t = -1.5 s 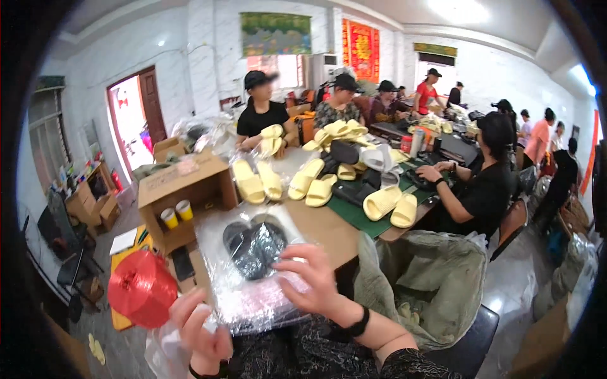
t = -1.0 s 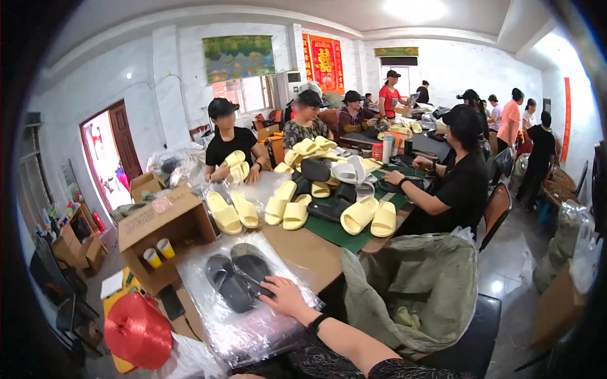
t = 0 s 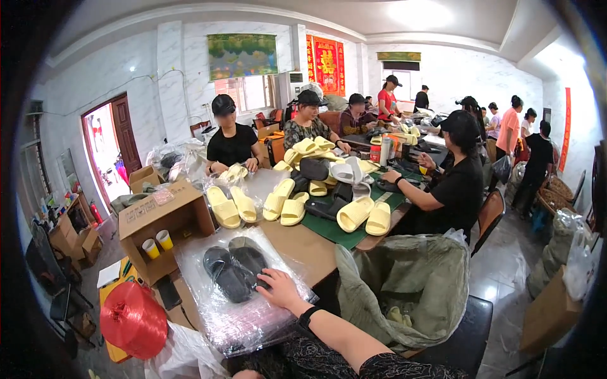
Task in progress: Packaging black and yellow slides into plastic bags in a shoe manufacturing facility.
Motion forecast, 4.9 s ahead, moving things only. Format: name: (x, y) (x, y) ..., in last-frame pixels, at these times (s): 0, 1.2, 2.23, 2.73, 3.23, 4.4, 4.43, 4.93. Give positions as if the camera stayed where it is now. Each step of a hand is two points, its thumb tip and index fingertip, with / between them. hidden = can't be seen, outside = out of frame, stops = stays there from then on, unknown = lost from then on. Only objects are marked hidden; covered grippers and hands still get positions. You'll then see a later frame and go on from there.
black slides packed in a clear bag: (237, 269) (237, 268) (255, 283) (258, 282) (395, 256) hidden hidden hidden
pair of yellow slides: (365, 216) (365, 216) (365, 216) (365, 216) (365, 216) (359, 221) (359, 222) (279, 236)
left hand: outside/(263, 378) (239, 322)/(213, 304) (233, 319)/(216, 303) (224, 320)/(211, 304) (223, 320)/(210, 304) (231, 331)/(214, 313) (231, 331)/(213, 313) (233, 323)/(216, 307)
right hand: (259, 288)/(260, 276) (234, 268)/(247, 264) (243, 275)/(259, 270) (260, 267)/(263, 269) (404, 261)/(401, 260) (359, 221)/(367, 220) (358, 223)/(366, 223) (297, 228)/(292, 229)

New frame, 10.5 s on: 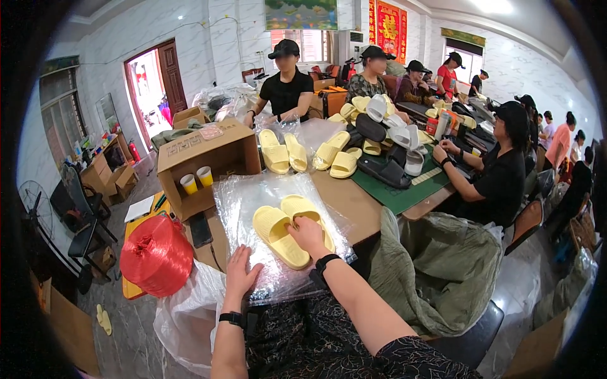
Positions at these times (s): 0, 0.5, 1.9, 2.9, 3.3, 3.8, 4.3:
pair of yellow slides: (292, 229) (292, 229) (372, 247) (356, 257) (352, 261) (322, 274) (297, 241)
right hand: (287, 225)/(296, 226) (286, 224)/(296, 225) (384, 243)/(383, 241) (370, 260)/(375, 260) (364, 266)/(370, 266) (322, 273)/(332, 271) (293, 241)/(294, 238)

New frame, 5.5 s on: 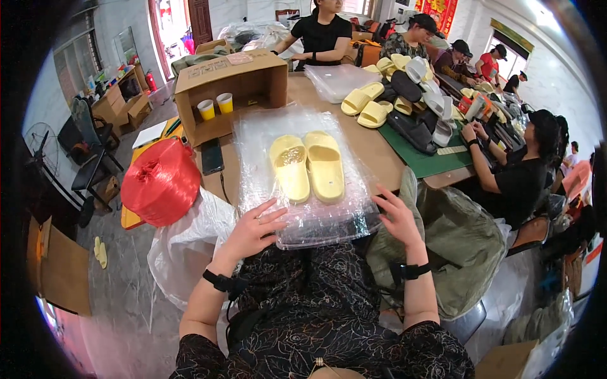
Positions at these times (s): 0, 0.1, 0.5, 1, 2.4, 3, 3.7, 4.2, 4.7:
pair of yellow slides: (307, 167) (307, 167) (307, 170) (306, 169) (307, 166) (305, 164) (388, 163) (444, 254) hidden
clear plastic bag: (305, 178) (305, 178) (302, 175) (301, 175) (303, 173) (304, 169) (388, 167) (445, 254) hidden
left hand: (273, 237)/(285, 225) (275, 238)/(283, 228) (268, 220)/(269, 219) (270, 199)/(265, 209) (294, 206)/(292, 186) (294, 205)/(293, 183) (291, 212)/(273, 189) (297, 207)/(281, 182) (301, 204)/(285, 179)
right hand: (384, 214)/(378, 197) (376, 217)/(371, 206) (373, 198)/(371, 201) (361, 189)/(366, 186) (356, 179)/(350, 176) (300, 163)/(315, 159) (388, 162)/(385, 165) (429, 246)/(427, 247) (458, 207)/(456, 205)

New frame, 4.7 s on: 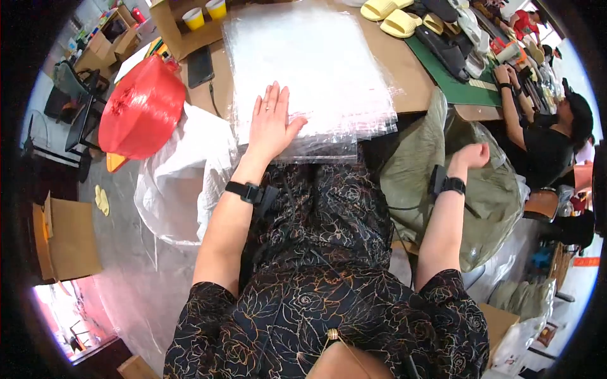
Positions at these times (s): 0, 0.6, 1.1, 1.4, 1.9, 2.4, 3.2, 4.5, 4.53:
pair of black slides: (444, 51) (463, 37) (456, 41) (423, 27) (411, 50) (405, 60) (319, 53) (361, 45) (370, 46)
left hand: (321, 115)/(302, 83) (308, 132)/(293, 100) (309, 138)/(294, 103) (309, 135)/(294, 101) (315, 134)/(298, 101) stops
right hand: (500, 153)/(498, 150) (466, 69)/(469, 62) (450, 60)/(453, 57) (403, 33)/(410, 35) (403, 46)/(416, 42) (411, 71)/(417, 63) (334, 61)/(348, 43) (357, 43)/(370, 51) (367, 42)/(379, 50)

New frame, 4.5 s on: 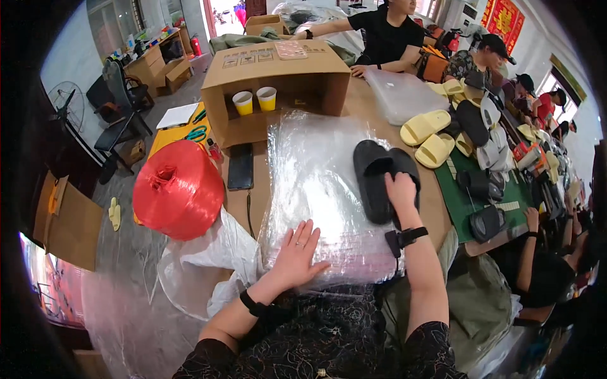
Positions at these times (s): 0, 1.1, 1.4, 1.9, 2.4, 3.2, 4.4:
pair of black slides: (386, 182) (415, 257) (371, 269) (352, 237) (349, 186) stops
clear plastic bag: (327, 201) (328, 207) (331, 204) (339, 208) (341, 201) (342, 206) (365, 200)
left hand: (326, 263)/(316, 229) (322, 222)/(325, 211) (330, 215)/(334, 205) (348, 246)/(363, 229) (330, 247)/(342, 221) (287, 256)/(295, 250) (285, 226)/(278, 219)
right hand: (384, 174)/(393, 181) (421, 267)/(422, 257) (378, 278)/(388, 281) (355, 241)/(365, 248) (347, 190)/(357, 183) (402, 253)/(398, 247) (321, 252)/(329, 222)

